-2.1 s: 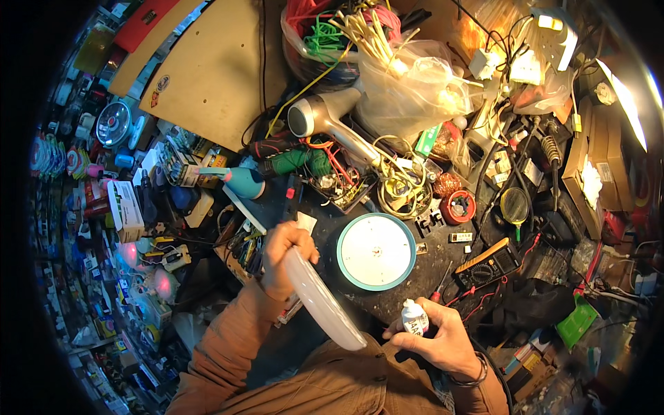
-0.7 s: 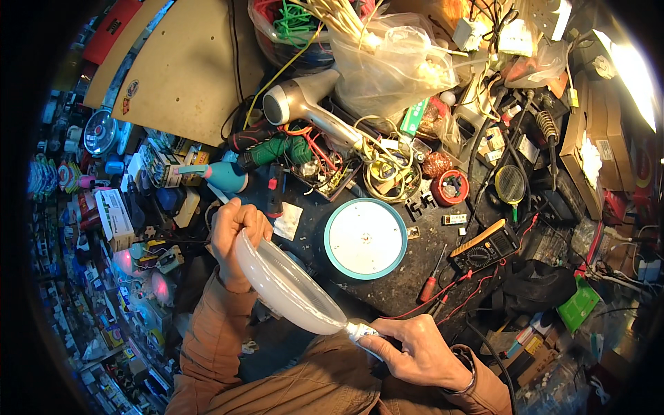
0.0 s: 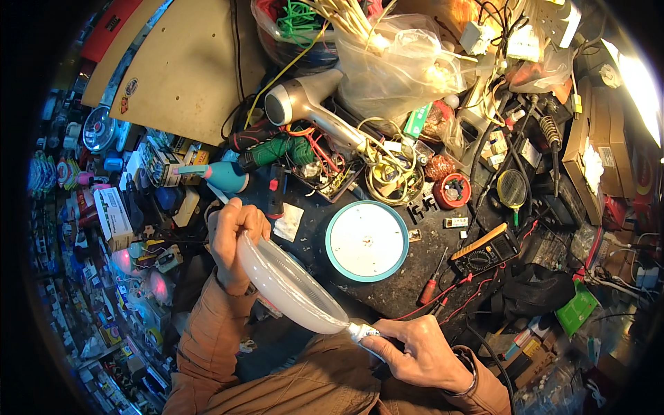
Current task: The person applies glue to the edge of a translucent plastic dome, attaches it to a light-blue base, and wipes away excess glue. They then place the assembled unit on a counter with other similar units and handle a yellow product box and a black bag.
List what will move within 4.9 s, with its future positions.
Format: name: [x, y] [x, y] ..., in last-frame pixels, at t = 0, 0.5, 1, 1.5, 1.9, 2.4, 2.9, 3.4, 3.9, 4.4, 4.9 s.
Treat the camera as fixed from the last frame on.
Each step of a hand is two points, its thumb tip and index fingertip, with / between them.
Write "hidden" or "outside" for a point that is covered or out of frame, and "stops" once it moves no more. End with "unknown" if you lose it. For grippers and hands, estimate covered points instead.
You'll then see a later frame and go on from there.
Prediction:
translucent plastic dome: [290, 284] [290, 288] [292, 291] [296, 291] [298, 291] [299, 292] [298, 297] [302, 303] [306, 308] [311, 313] [322, 316]
left hand: [236, 201]/[241, 233] [231, 204]/[240, 242] [230, 211]/[241, 255] [231, 216]/[245, 255] [244, 223]/[246, 264] [254, 242]/[248, 269] [263, 263]/[253, 279] [272, 279]/[260, 289] [280, 287]/[260, 299] [289, 295]/[274, 301] [304, 299]/[288, 300]
right hand: [364, 338]/[362, 335] [361, 341]/[371, 344] [364, 343]/[370, 346] [366, 341]/[377, 345] [366, 342]/[376, 345] [365, 341]/[372, 342] [364, 344]/[372, 344] [365, 347]/[369, 344] [365, 349]/[372, 349] stops

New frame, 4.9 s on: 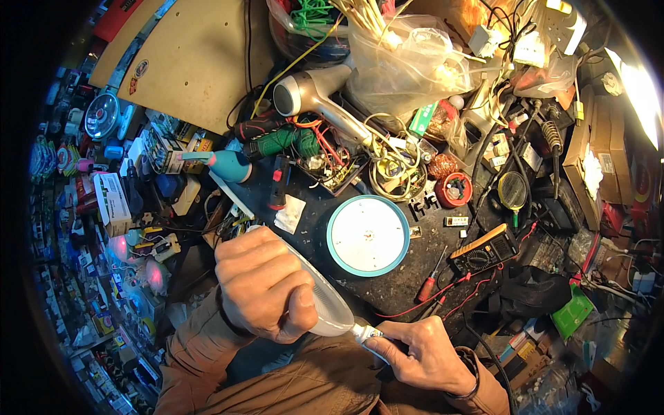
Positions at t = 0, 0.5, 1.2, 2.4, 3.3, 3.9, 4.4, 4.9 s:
translucent plastic dome: [326, 304] [338, 306] [341, 314] [286, 289] [319, 281] [330, 275] [333, 266] [327, 266]
white glue tube: [369, 337] [371, 334] [368, 335] [443, 285] [440, 244] stops
left hand: [309, 285]/[291, 287] [320, 283]/[302, 286] [326, 286]/[303, 292] [234, 230]/[238, 257] [273, 229]/[271, 253] [283, 226]/[282, 245] [286, 221]/[288, 240] [281, 223]/[280, 242]
right hand: [366, 341]/[372, 342] [369, 339]/[371, 337] [363, 340]/[367, 338] [439, 292]/[428, 279] [390, 299]/[402, 278] [351, 316]/[370, 262] [368, 301]/[389, 260] [363, 300]/[387, 265]

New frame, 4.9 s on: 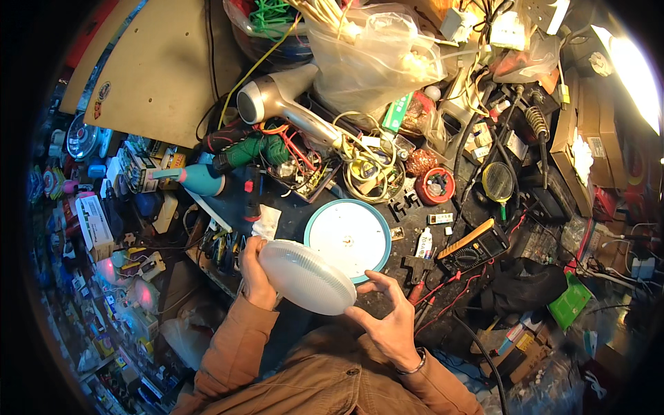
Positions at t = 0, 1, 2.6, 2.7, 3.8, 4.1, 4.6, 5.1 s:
translucent plastic dome: [307, 277] [330, 260] [347, 245] [348, 244] [350, 244] [346, 238] stops
white paper tissue: [267, 222] [267, 222] [267, 222] [267, 222] [267, 222] [267, 222] [267, 222] [283, 256]
left hand: [257, 235]/[258, 254] [271, 223]/[286, 237] [309, 250]/[312, 233] [310, 250]/[312, 233] [320, 246]/[312, 228] [306, 250]/[301, 228] [275, 255]/[260, 238] [288, 278]/[285, 272]
right hand: [346, 309]/[369, 272] [366, 285]/[388, 248] [404, 268]/[407, 262] [405, 267]/[407, 262] [405, 264]/[408, 258] [412, 257]/[417, 247] [341, 282]/[339, 256] [293, 279]/[300, 249]

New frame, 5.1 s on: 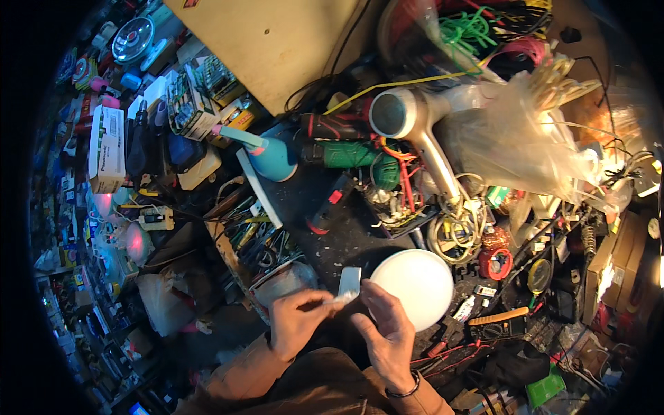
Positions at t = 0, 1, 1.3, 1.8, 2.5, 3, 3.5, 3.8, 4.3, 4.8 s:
translucent plastic dome: [413, 288] [413, 288] [413, 288] [413, 288] [413, 288] [413, 288] [413, 288] [413, 288] [413, 299] [406, 329]
white paper tissue: [348, 286] [476, 366] [460, 378] [456, 373] [455, 347] [419, 383] hidden hidden hidden hidden
left hand: [335, 305]/[332, 298] [452, 361]/[451, 354] [454, 319]/[468, 318] [471, 329]/[482, 302] [425, 306]/[457, 301] [427, 322]/[460, 312] [317, 276]/[319, 269] [364, 271]/[353, 258] [386, 305]/[374, 276] [362, 337]/[360, 277]
right hand: [354, 315]/[369, 286] [458, 367]/[472, 353] [441, 376]/[447, 367] [445, 371]/[447, 360] [432, 351]/[441, 345] [407, 389]/[411, 380] [505, 370]/[502, 368] [437, 323]/[446, 305] [426, 318]/[441, 295] [410, 360]/[451, 317]

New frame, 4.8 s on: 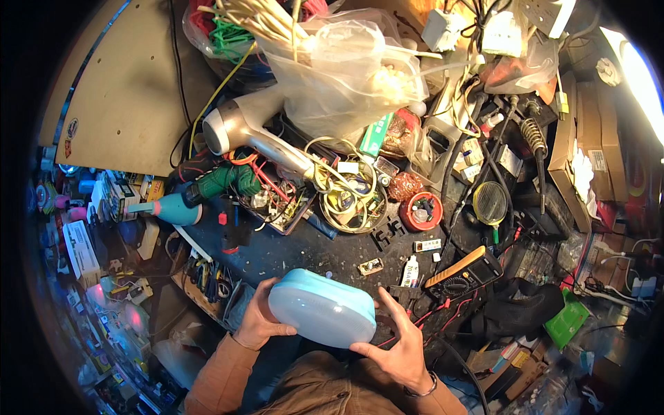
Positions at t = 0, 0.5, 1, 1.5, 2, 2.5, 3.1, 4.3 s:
translucent plastic dome: [321, 316] [317, 335] [324, 342] [337, 325] [347, 337] [343, 333] [304, 322] [326, 309]
light-blue round lamp base: [330, 287] [322, 312] [323, 315] [335, 269] [357, 291] [355, 292] [360, 292] [371, 313]
left hand: [298, 334]/[283, 278] [288, 345]/[297, 286] [296, 354]/[302, 290] [313, 354]/[306, 291] [348, 371]/[331, 297] [345, 367]/[329, 299] [286, 331]/[302, 294] [301, 327]/[310, 293]
right hand: [349, 347]/[382, 289] [336, 367]/[370, 303] [336, 362]/[360, 315] [367, 342]/[387, 288] [398, 335]/[401, 294] [393, 333]/[398, 295] [339, 368]/[379, 291] [335, 339]/[377, 287]

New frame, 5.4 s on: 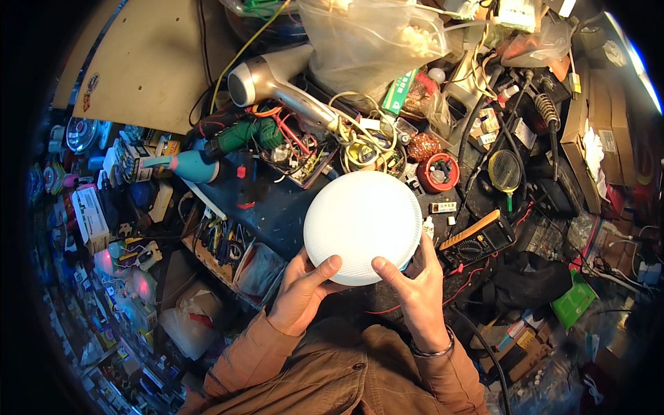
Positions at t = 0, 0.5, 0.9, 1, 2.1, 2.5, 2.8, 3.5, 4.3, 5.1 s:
translucent plastic dome: [363, 227] [370, 226] [372, 222] [372, 223] [391, 239] [398, 231] [399, 225] [345, 286] [351, 279] [350, 279]
light-blue round lamp base: hidden hidden hidden hidden [361, 268] [351, 242] [346, 226] [341, 263] stops
left hand: [337, 256]/[336, 235] [351, 249]/[345, 228] [357, 248]/[345, 224] [358, 248]/[346, 225] [339, 292]/[337, 214] [347, 293]/[324, 224] [387, 283]/[354, 223] [330, 298]/[334, 236] [345, 289]/[341, 232] [338, 286]/[340, 235]
right hand: [373, 261]/[404, 220] [385, 260]/[409, 226] [375, 263]/[405, 223] [377, 262]/[406, 224] [433, 274]/[401, 255] [423, 288]/[409, 253] [413, 294]/[414, 242] [352, 308]/[358, 235] [341, 289]/[351, 247] [350, 285]/[351, 248]

